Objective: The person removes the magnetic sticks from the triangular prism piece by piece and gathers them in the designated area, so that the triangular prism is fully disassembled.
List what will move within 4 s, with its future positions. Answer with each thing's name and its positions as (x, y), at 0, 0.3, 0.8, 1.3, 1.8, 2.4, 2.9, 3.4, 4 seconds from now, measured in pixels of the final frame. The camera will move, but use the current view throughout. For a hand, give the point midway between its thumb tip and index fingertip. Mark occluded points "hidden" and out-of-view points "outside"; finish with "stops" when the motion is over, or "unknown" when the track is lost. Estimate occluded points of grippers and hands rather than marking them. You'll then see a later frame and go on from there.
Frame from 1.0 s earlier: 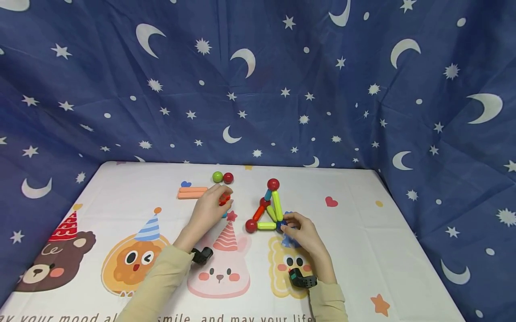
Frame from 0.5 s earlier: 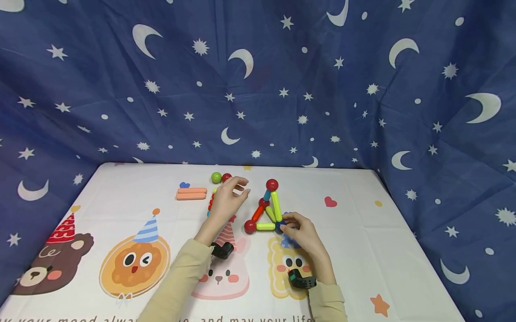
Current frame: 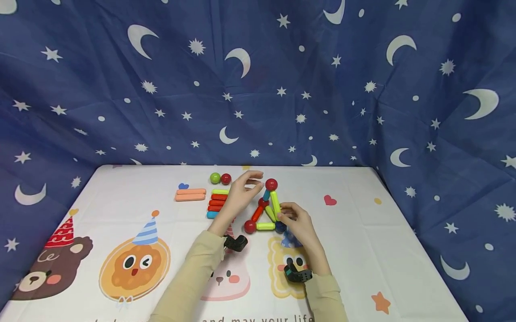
red magnetic ball: (271, 184) (271, 184) (271, 184) (269, 185) (268, 185) (268, 185) (268, 185) (266, 180) (249, 179)
left hand: (262, 179) (269, 179) (272, 183) (270, 184) (270, 184) (269, 184) (269, 183) (266, 178) (249, 176)
right hand: (277, 209) (275, 198) (271, 192) (270, 192) (269, 193) stops

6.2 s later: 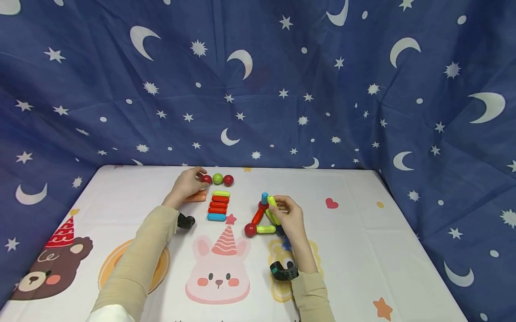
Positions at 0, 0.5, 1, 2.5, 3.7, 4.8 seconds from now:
left hand: (206, 178) (210, 173) (245, 195) (274, 212) (274, 213) (273, 209)
right hand: (270, 202) (272, 207) (275, 216) (278, 223) stops

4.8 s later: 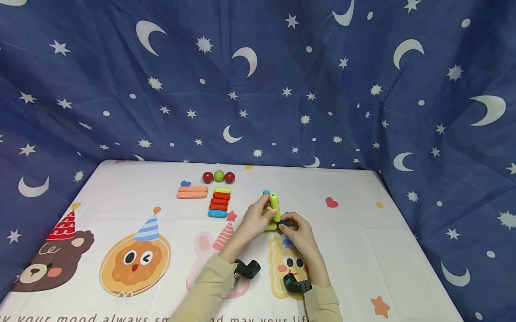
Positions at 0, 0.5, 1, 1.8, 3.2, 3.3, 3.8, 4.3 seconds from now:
long yellow-green magnetic stick: (276, 207) (255, 203) (214, 199) (191, 201) stops
left hand: (275, 206) (257, 202) (219, 198) (193, 201) (196, 196) (199, 196) (223, 190) (250, 189)

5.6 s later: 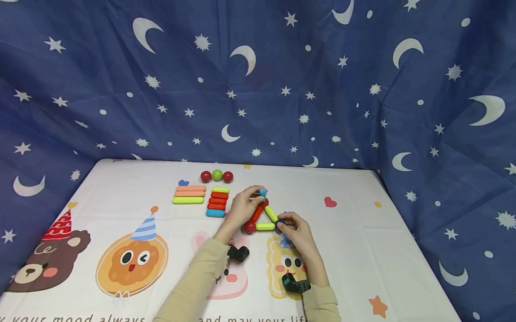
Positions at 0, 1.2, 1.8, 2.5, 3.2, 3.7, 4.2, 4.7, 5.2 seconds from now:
short blue magnetic stick: (262, 193) (251, 191) (230, 206) (212, 221) stops
left hand: (264, 194) (254, 192) (229, 208) (209, 222) (205, 217) (215, 219) (244, 222) (251, 226) (251, 227)
right hand: (277, 220) (277, 220) (277, 220) (277, 220) (277, 220) (277, 222) (270, 225) (262, 221) (256, 227)

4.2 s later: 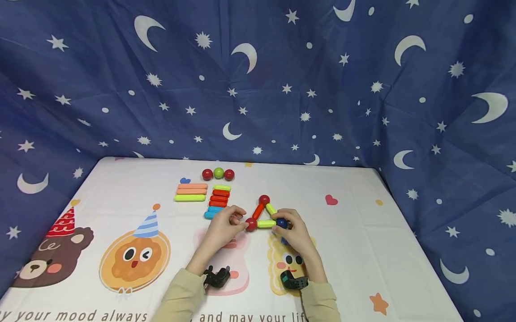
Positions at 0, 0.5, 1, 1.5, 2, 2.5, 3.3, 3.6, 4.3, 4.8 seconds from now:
red magnetic ball: (251, 224) (251, 224) (251, 224) (251, 225) (248, 228) (233, 212) (197, 175) stops
left hand: (246, 220) (252, 224) (252, 224) (252, 225) (250, 228) (234, 212) (198, 174) stops
right hand: (271, 222) (263, 219) (257, 224) (257, 224) (256, 224) (256, 225) (270, 221) (272, 220) stops

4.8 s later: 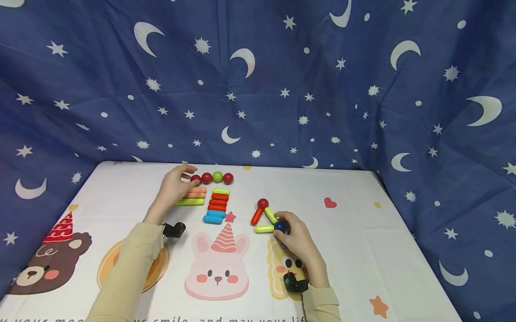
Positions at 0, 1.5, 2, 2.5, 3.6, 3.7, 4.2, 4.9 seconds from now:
short yellow-green magnetic stick: (264, 229) (262, 229) (261, 232) (260, 231) (216, 229) (212, 227) stops
left hand: (197, 176) (266, 228) (266, 232) (265, 232) (224, 232) (221, 230) (216, 227) (203, 226)

